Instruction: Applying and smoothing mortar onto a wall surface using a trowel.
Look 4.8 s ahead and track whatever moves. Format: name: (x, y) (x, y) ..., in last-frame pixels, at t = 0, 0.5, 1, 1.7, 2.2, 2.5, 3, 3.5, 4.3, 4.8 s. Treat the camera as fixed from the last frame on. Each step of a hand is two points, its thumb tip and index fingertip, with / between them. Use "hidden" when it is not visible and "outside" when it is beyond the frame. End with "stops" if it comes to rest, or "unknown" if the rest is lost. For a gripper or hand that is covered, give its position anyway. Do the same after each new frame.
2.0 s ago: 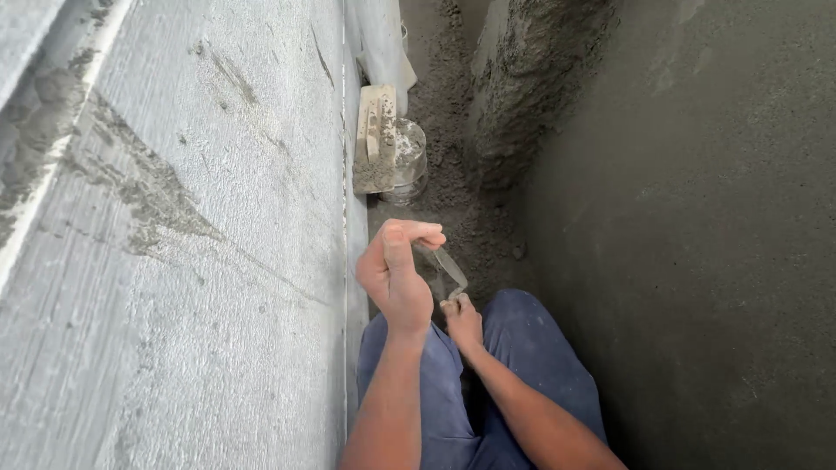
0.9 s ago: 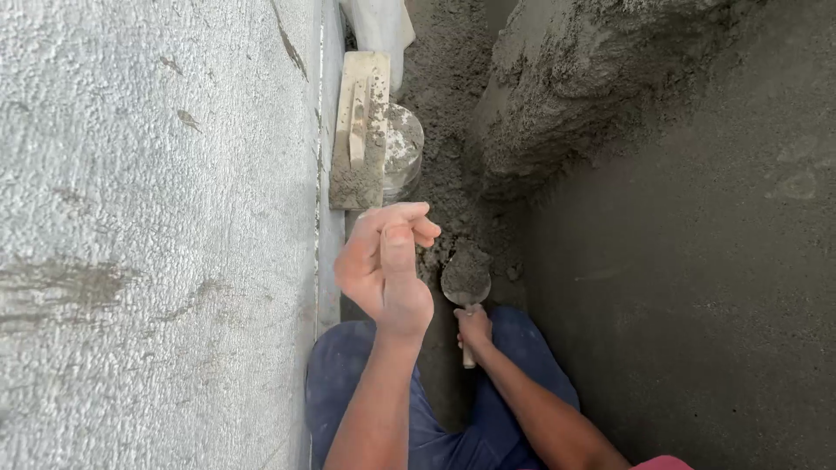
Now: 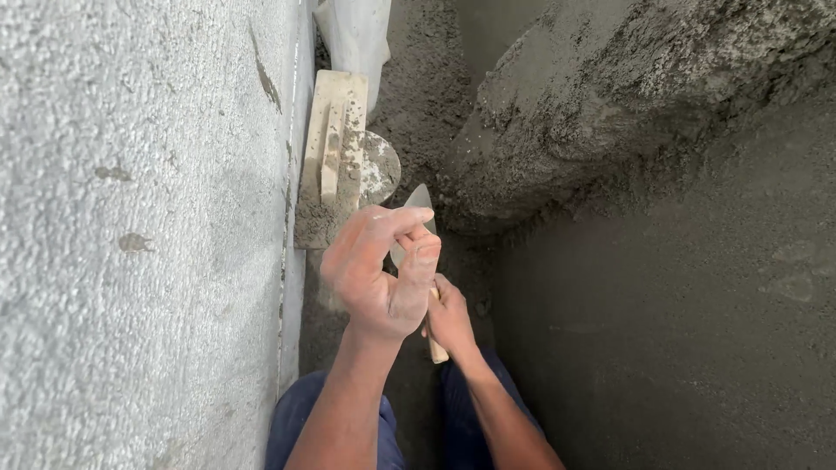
pointed steel trowel with wooden handle: (418, 204) (437, 232) (455, 258) (454, 223) (453, 189) (477, 182) (527, 158) (578, 147) (423, 343) (448, 301)
left hand: (443, 236)/(425, 212) (465, 230)/(440, 207) (447, 219)/(422, 201) (446, 206)/(415, 200) (435, 209)/(415, 205) (431, 211)/(415, 206) (432, 221)/(418, 215) (433, 232)/(423, 217) (435, 239)/(430, 208) (434, 240)/(427, 214)
right hand: (423, 286)/(415, 288) (399, 314)/(394, 315) (403, 273)/(397, 278) (402, 222)/(392, 230) (427, 211)/(418, 221) (456, 204)/(463, 210) (493, 178)/(495, 189) (517, 181)/(513, 192) (410, 340)/(414, 344) (434, 323)/(446, 325)

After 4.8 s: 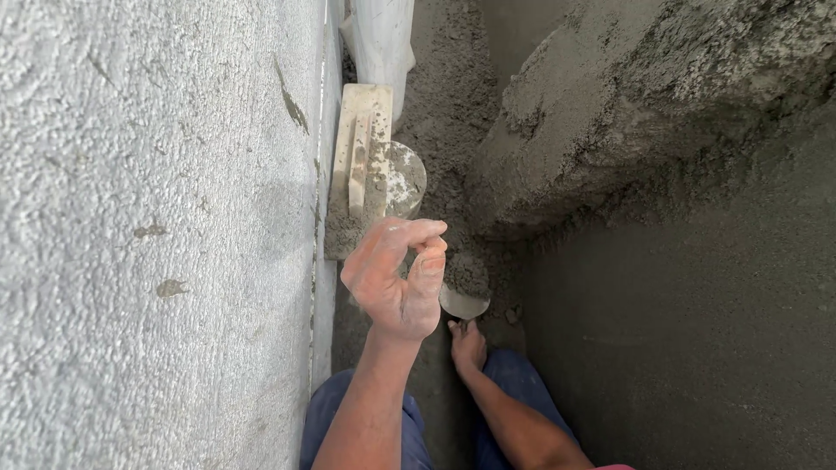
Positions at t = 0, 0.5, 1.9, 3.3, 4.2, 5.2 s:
pointed steel trowel with wooden handle: (465, 300) (467, 201) (670, 41) (462, 293) outside (409, 334)
left hand: (444, 252)/(439, 224) (422, 238)/(422, 218) (394, 242)/(401, 220) (416, 245)/(428, 219) (390, 233)/(407, 217) (405, 250)/(421, 222)
right hand: (452, 321)/(463, 324) (436, 238)/(447, 237) (576, 78)/(571, 97) (445, 312)/(456, 322) (552, 5)/(548, 17) (396, 364)/(410, 367)

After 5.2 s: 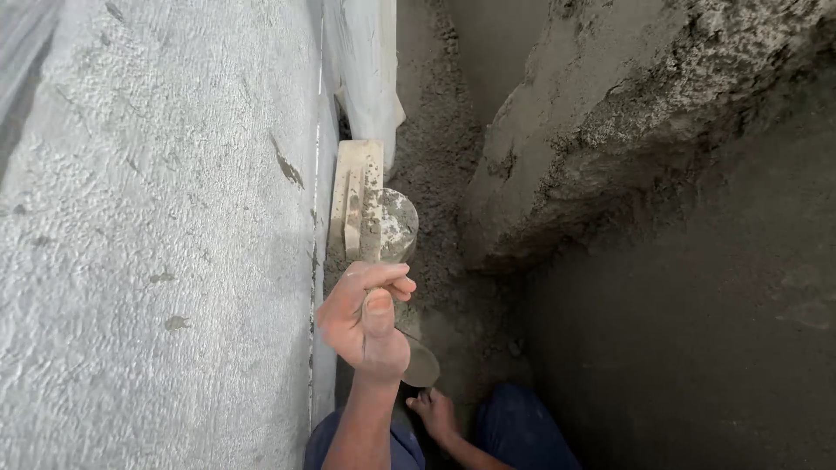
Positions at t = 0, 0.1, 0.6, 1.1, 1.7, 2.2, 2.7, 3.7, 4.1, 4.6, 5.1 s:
pointed steel trowel with wooden handle: (421, 368) (423, 365) (458, 292) (443, 218) outside (516, 200) (422, 370) (448, 273) (446, 286) (464, 249) (534, 199)
left hand: (383, 291)/(402, 264) (383, 288)/(402, 260) (396, 281)/(407, 258) (392, 268)/(404, 249) (376, 256)/(393, 244) (383, 266)/(401, 251) (379, 270)/(398, 247) (391, 265)/(402, 246) (378, 263)/(393, 245) (372, 263)/(390, 246) (375, 270)/(393, 254)
right hand: (409, 399)/(424, 402) (412, 394)/(425, 395) (439, 309)/(449, 318) (423, 245)/(431, 248) outside (460, 229)/(464, 243) (414, 399)/(426, 396) (433, 294)/(442, 297) (435, 317)/(447, 307) (443, 292)/(447, 288) (497, 247)/(502, 244)

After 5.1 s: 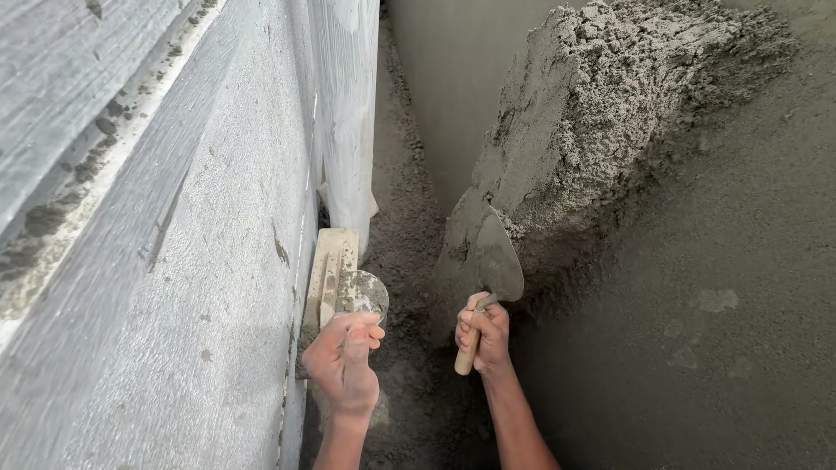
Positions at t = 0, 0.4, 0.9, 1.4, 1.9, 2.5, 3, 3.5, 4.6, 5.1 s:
pointed steel trowel with wooden handle: (494, 269) (519, 230) (589, 165) (420, 439) (429, 407) (468, 383) (491, 379) (458, 361) (462, 273) (442, 268)
left hand: (359, 327)/(374, 316) (352, 322)/(368, 312) (364, 321)/(381, 312) (374, 326)/(388, 311) (377, 330)/(387, 311) (379, 328)/(390, 312) (384, 321)/(390, 309) (390, 306)/(395, 298) (378, 314)/(384, 303) (385, 323)/(390, 313)
right hand: (466, 311)/(470, 308) (479, 277)/(485, 274) (520, 231)/(525, 230) outside (424, 441)/(433, 445) (449, 413)/(457, 416) (469, 397)/(477, 396) (420, 382)/(417, 374) (431, 294)/(439, 303) (414, 289)/(420, 294)

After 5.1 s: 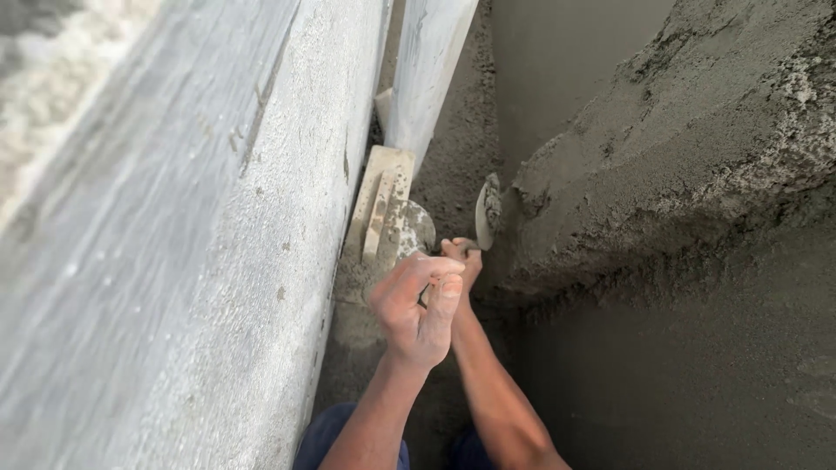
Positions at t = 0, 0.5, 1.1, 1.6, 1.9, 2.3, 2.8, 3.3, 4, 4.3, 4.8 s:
pointed steel trowel with wooden handle: (485, 225) (524, 214) (480, 288) (436, 344) (437, 346) (431, 339) (443, 335) (450, 296) (462, 258) (480, 244) (546, 185)
right hand: (449, 239)/(453, 246) (481, 234)/(488, 240) (445, 313)/(446, 317) (424, 365)/(428, 362) (421, 363)/(428, 360) (422, 366)/(427, 362) (424, 349)/(430, 346) (432, 311)/(450, 308) (462, 271)/(462, 275) (450, 267)/(458, 265) (494, 200)/(500, 212)

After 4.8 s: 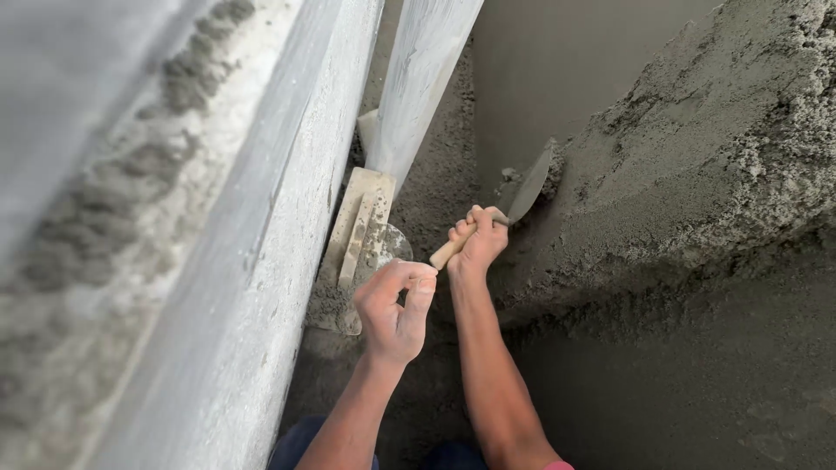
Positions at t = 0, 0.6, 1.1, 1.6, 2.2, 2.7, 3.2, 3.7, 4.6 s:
pointed steel trowel with wooden handle: (525, 196) (531, 238) (473, 251) (566, 181) (502, 305) (410, 377) (432, 336) (464, 253) (593, 175)
left hand: (430, 273)/(430, 271) (430, 274)/(430, 269) (449, 276)/(448, 272) (425, 274)/(429, 269) (442, 284)/(443, 275) (432, 278)/(440, 270) (441, 281)/(445, 267) (436, 273)/(441, 267) (422, 264)/(423, 263)
right hand: (476, 208)/(482, 220) (474, 251)/(480, 267) (430, 270)/(438, 271) (505, 193)/(516, 210) (443, 319)/(455, 323) (394, 395)/(401, 393) (411, 355)/(420, 357) (432, 281)/(441, 277) (521, 188)/(532, 206)

